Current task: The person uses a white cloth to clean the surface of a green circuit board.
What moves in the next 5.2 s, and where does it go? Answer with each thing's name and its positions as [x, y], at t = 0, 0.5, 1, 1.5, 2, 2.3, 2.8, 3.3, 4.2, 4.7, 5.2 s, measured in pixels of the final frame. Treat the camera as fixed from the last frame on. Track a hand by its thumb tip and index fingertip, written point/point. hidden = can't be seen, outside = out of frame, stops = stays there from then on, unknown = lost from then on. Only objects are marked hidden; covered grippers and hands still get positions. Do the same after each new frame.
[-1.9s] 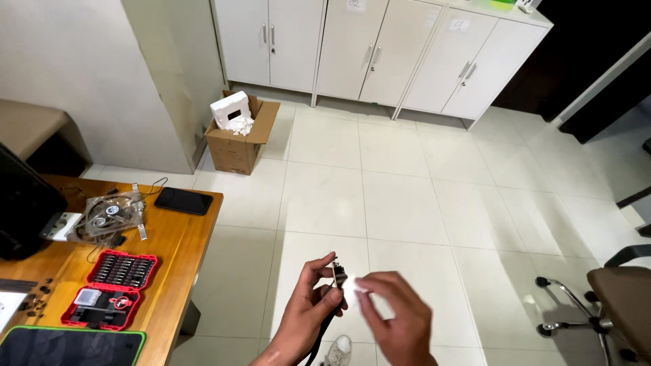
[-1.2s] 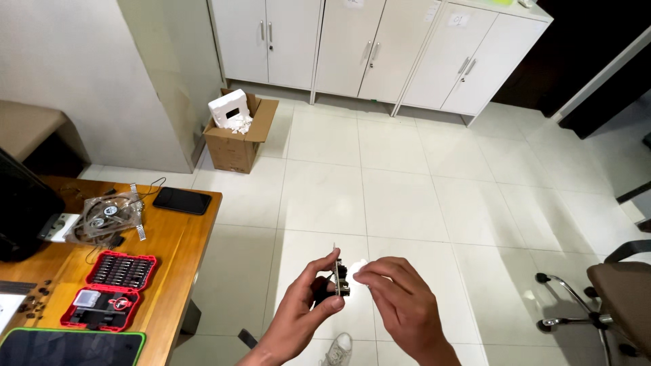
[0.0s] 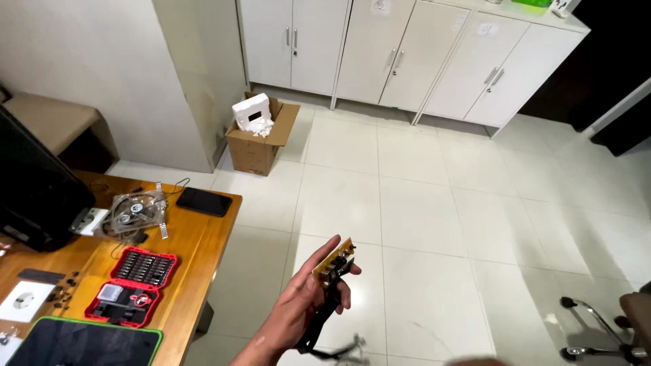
small green circuit board with black cables: [335, 261] [332, 256] [323, 249] [309, 239] [320, 236] [322, 239] [288, 244] [267, 235] [238, 199] [250, 206] [250, 207]
small white cloth: hidden hidden hidden [318, 229] [322, 224] [332, 231] [312, 224] [295, 208] [281, 230] [272, 217] [276, 213]
left hand: [313, 274]/[338, 238] [310, 265]/[341, 237] [301, 259]/[337, 232] [291, 245]/[327, 244] [297, 239]/[336, 226] [300, 241]/[336, 229] [262, 250]/[303, 235] [245, 243]/[282, 228] [233, 216]/[240, 189] [230, 217]/[272, 209] [238, 220]/[268, 213]

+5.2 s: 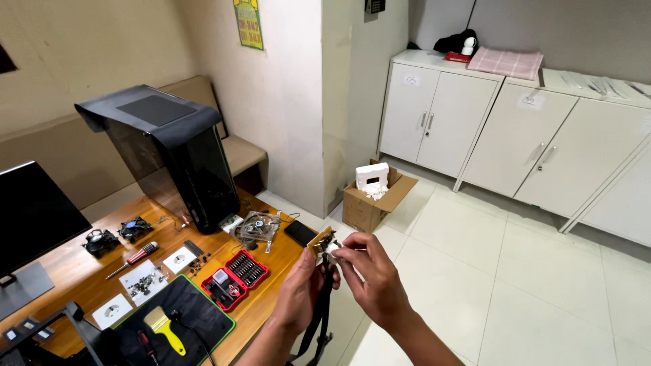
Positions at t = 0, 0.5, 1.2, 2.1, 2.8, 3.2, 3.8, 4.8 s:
small green circuit board with black cables: [321, 242] [321, 246] [326, 248] [323, 252] [326, 254] [326, 253] [332, 256] [330, 262]
small white cloth: [333, 249] [350, 248] [339, 255] [354, 254] [364, 255] [361, 254] [361, 253] [359, 249]
left hand: [308, 249]/[333, 253] [301, 250]/[339, 251] [309, 254]/[336, 265] [302, 257]/[342, 257] [303, 257]/[342, 256] [302, 256]/[340, 252] [312, 258]/[348, 255] [306, 260]/[345, 257]
right hand: [340, 259]/[336, 251] [352, 250]/[348, 241] [339, 259]/[337, 253] [352, 258]/[350, 250] [364, 256]/[364, 251] [357, 257]/[361, 250] [358, 257]/[356, 242] [359, 252]/[357, 246]

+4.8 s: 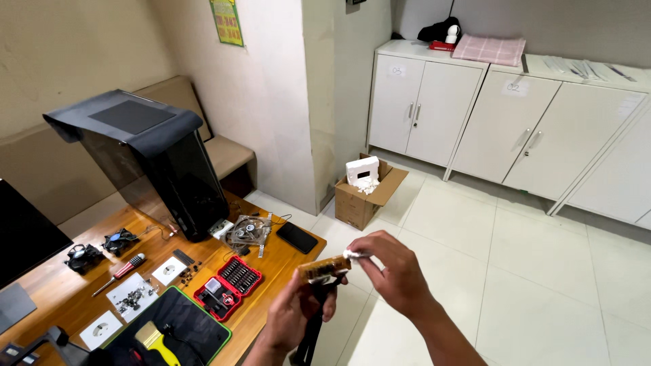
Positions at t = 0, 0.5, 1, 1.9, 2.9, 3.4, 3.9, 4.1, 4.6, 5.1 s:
small green circuit board with black cables: [324, 268] [315, 262] [326, 269] [326, 270] [332, 274] [316, 251] [314, 245] [312, 243] [338, 257] [349, 274]
small white cloth: [354, 254] [350, 256] [353, 255] [353, 258] [331, 264] [342, 256] [329, 283] [326, 286] [354, 260] [364, 255]
left hand: [299, 268]/[339, 262] [288, 264]/[333, 263] [301, 268]/[341, 265] [301, 268]/[342, 264] [321, 272]/[339, 270] [312, 269]/[317, 238] [321, 259]/[307, 223] [323, 260]/[302, 222] [350, 284]/[327, 230] [359, 303]/[340, 248]
right hand: [354, 257]/[351, 251] [349, 258]/[351, 251] [353, 258]/[348, 255] [354, 258]/[350, 256] [336, 260]/[327, 263] [342, 258]/[334, 248] [333, 280]/[324, 273] [323, 285]/[320, 282] [354, 261]/[348, 256] [359, 257]/[356, 251]

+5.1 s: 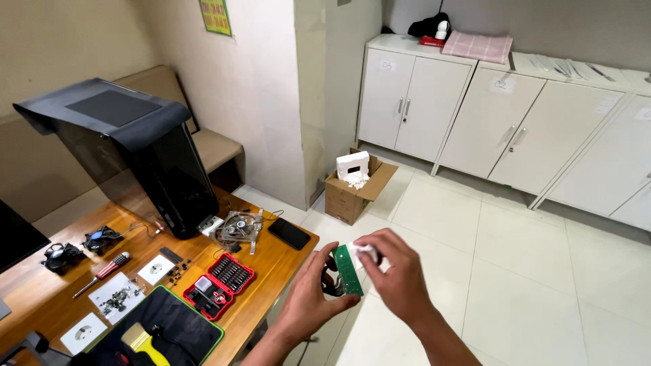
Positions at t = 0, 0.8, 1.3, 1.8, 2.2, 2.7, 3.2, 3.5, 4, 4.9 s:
small green circuit board with black cables: [347, 270] [345, 268] [343, 270] [345, 269] [341, 269] [341, 271] [351, 283] [344, 273] [312, 256] [311, 260]
small white cloth: [363, 251] [358, 270] [373, 259] [359, 271] [359, 268] [366, 263] [358, 257] [374, 248] [363, 253] [326, 264]
left hand: [358, 299]/[337, 244] [357, 295]/[339, 243] [355, 298]/[332, 243] [355, 296]/[338, 244] [352, 296]/[328, 241] [352, 297]/[329, 243] [361, 310]/[345, 254] [355, 301]/[333, 246] [298, 255]/[325, 247] [292, 259]/[333, 277]
right hand: [358, 253]/[355, 247] [355, 272]/[352, 270] [369, 257]/[358, 254] [350, 271]/[353, 267] [353, 267]/[357, 265] [355, 262]/[361, 259] [353, 258]/[358, 256] [365, 244]/[369, 241] [355, 257]/[358, 249] [332, 271]/[328, 258]

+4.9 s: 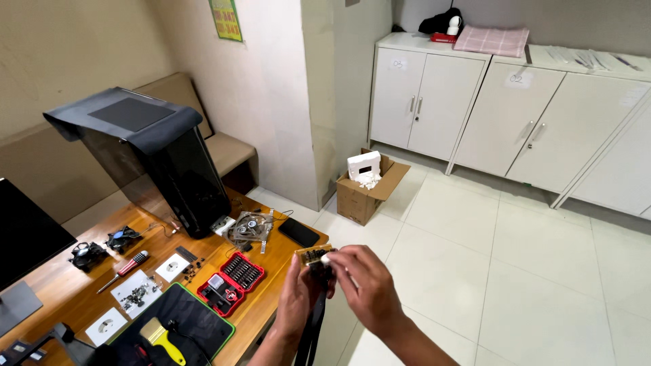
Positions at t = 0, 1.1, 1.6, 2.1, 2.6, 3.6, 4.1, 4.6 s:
small green circuit board with black cables: [314, 256] [331, 245] [349, 243] [351, 274] [274, 292] [247, 300] [248, 298] [242, 293]
small white cloth: [328, 259] [374, 281] [358, 278] [342, 275] [327, 272] [263, 290] [265, 289] [265, 303]
left hand: [295, 254]/[336, 272] [325, 258]/[340, 242] [344, 271]/[310, 246] [308, 286]/[362, 255] [266, 329]/[290, 262] [271, 328]/[240, 266] [270, 322]/[241, 266] [266, 318]/[233, 265]
right hand: [334, 266]/[329, 254] [352, 279]/[351, 259] [364, 259]/[361, 276] [348, 286]/[356, 305] [324, 260]/[307, 258] [257, 283]/[255, 280] [258, 280]/[259, 280] [254, 296]/[253, 294]

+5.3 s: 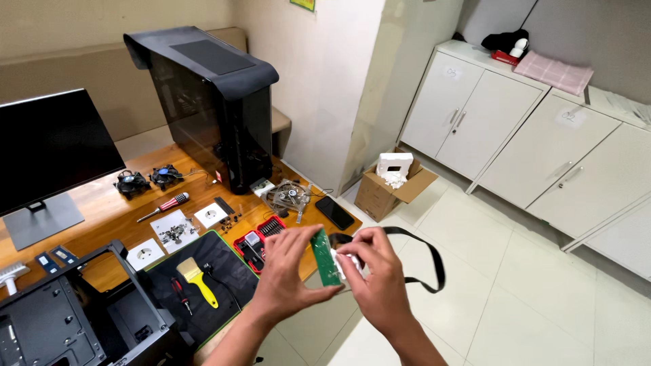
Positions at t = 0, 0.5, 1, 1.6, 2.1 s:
small green circuit board with black cables: [324, 258] [330, 260] [302, 254] [253, 268] [220, 293]
small white cloth: [347, 263] [345, 253] [360, 238] [328, 266] [313, 279]
left hand: [343, 287]/[323, 227] [345, 287]/[328, 232] [320, 283]/[303, 226] [271, 294]/[253, 241] [246, 318]/[216, 265]
right hand: [338, 255]/[338, 252] [339, 244]/[340, 243] [366, 230]/[359, 232] [400, 221]/[392, 241] [313, 276]/[308, 272]

